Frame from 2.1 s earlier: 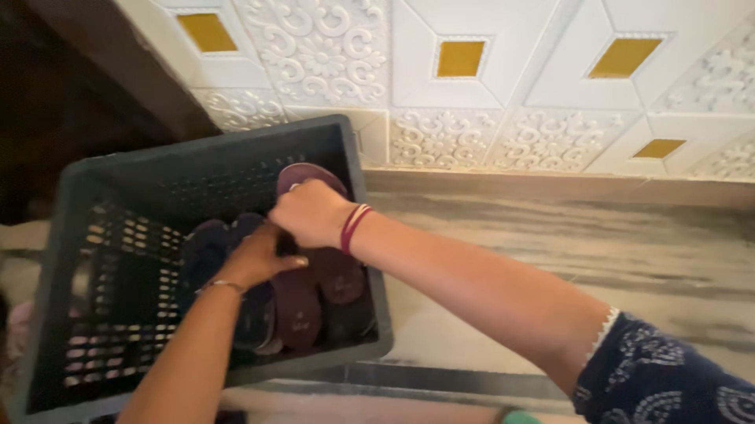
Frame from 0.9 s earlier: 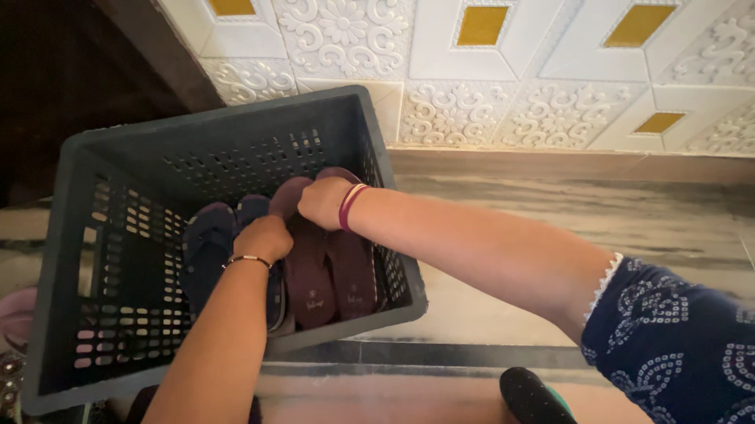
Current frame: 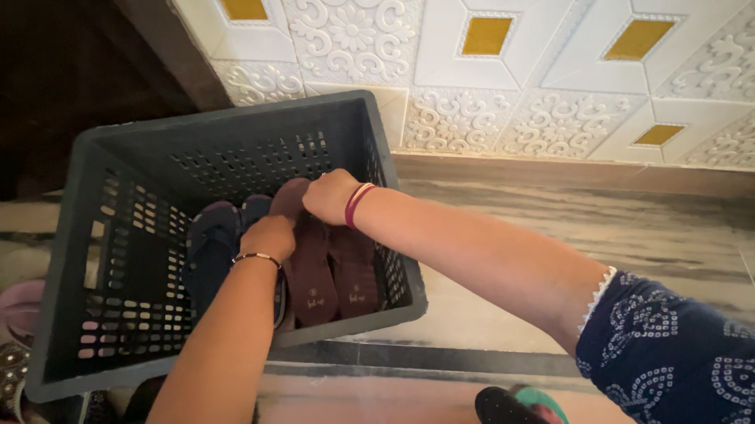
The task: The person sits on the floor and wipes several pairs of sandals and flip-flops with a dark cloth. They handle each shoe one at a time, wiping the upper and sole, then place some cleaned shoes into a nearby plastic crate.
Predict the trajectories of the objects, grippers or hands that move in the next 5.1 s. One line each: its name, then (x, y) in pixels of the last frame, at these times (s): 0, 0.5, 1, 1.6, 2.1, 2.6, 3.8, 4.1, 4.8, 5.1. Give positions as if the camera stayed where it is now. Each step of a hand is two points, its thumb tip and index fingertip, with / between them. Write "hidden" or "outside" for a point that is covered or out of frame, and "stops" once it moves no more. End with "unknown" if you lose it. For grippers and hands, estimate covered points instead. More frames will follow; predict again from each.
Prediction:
maroon flip-flop: (308, 253) (296, 259) (287, 266) stops
left hand: (285, 232)/(289, 228) (278, 238)/(265, 216) (41, 317)/(21, 300) outside outside/(104, 411) outside outside outside (62, 366)/(67, 360) (0, 422)/(18, 417)
right hand: (324, 208)/(325, 209) (288, 229)/(276, 223) (72, 319)/(21, 314) outside outside outside outside outside outside outside

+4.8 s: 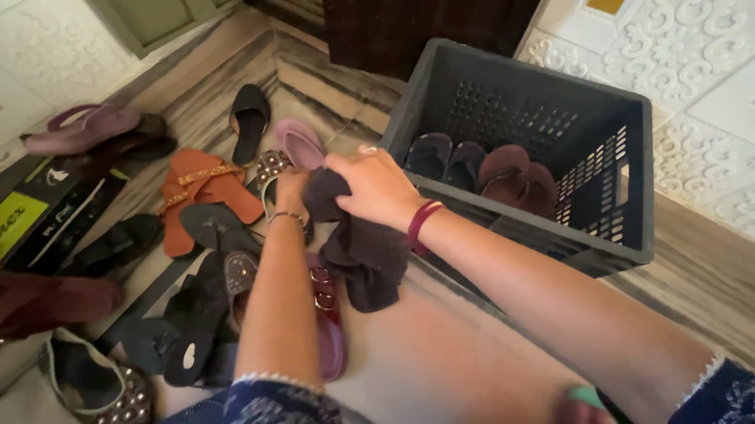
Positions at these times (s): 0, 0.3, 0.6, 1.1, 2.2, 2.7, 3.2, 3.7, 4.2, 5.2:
dark cloth: (359, 245) (371, 251) (373, 256) (355, 260) (353, 264) (360, 265) (358, 274) (363, 263) (375, 284) (386, 237)
pink flip-flop: (303, 146) (303, 146) (303, 146) (303, 146) (303, 146) (303, 146) (304, 153) (297, 179) (257, 183) (303, 193)
left hand: (311, 172)/(311, 171) (275, 183)/(276, 188) (262, 222)/(264, 232) (282, 236)/(279, 224) (313, 174)/(302, 152) (318, 178)/(305, 156) (289, 178)/(279, 157) (273, 201)/(273, 177) (231, 174)/(226, 187) (279, 174)/(276, 180)
right hand: (343, 201)/(331, 171) (343, 202)/(334, 172) (318, 209)/(307, 181) (330, 223)/(314, 202) (338, 216)/(327, 195) (342, 216)/(331, 203) (349, 232)/(339, 213) (327, 203)/(330, 182) (307, 237)/(309, 198) (322, 117)/(336, 80)

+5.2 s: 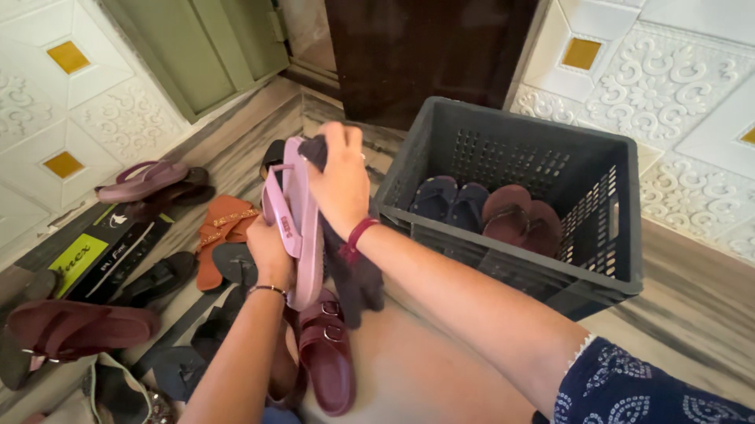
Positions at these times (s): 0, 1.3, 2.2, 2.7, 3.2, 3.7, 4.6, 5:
dark cloth: (348, 253) (349, 254) (361, 259) (352, 279) (361, 256) (341, 265) (331, 279) (344, 264)
pink flip-flop: (296, 221) (300, 208) (305, 209) (296, 206) (302, 220) (297, 188) (293, 207) (292, 197)
left hand: (285, 208)/(284, 213) (285, 198)/(282, 197) (279, 201)/(273, 207) (264, 187)/(283, 198) (296, 193)/(294, 203) (291, 211)/(294, 197) (269, 196)/(272, 214) (274, 191)/(279, 202)
right hand: (310, 161)/(320, 133) (305, 160)/(315, 143) (315, 184)/(322, 149) (297, 227)/(300, 187) (316, 182)/(331, 171) (297, 224)/(299, 193) (291, 237)/(289, 209) (297, 203)/(299, 178)

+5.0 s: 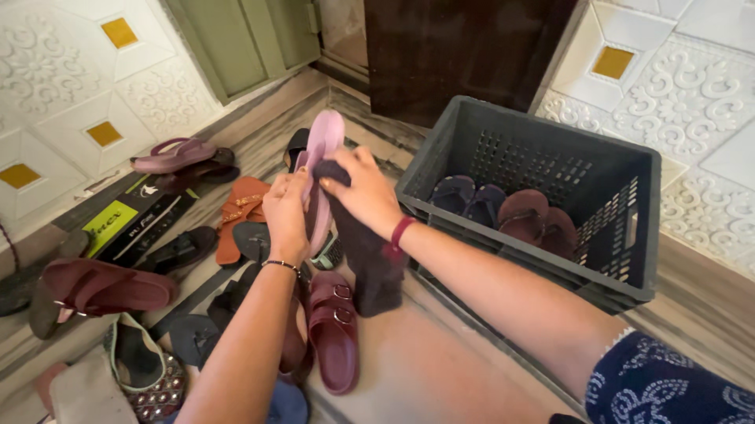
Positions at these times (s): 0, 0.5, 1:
dark cloth: (365, 247) (348, 278) (358, 245)
pink flip-flop: (317, 179) (302, 173) (314, 162)
left hand: (302, 172)/(306, 182) (287, 168)/(290, 186) (302, 159)/(308, 182)
right hand: (324, 184)/(327, 161) (312, 240)/(309, 213) (327, 188)/(329, 163)

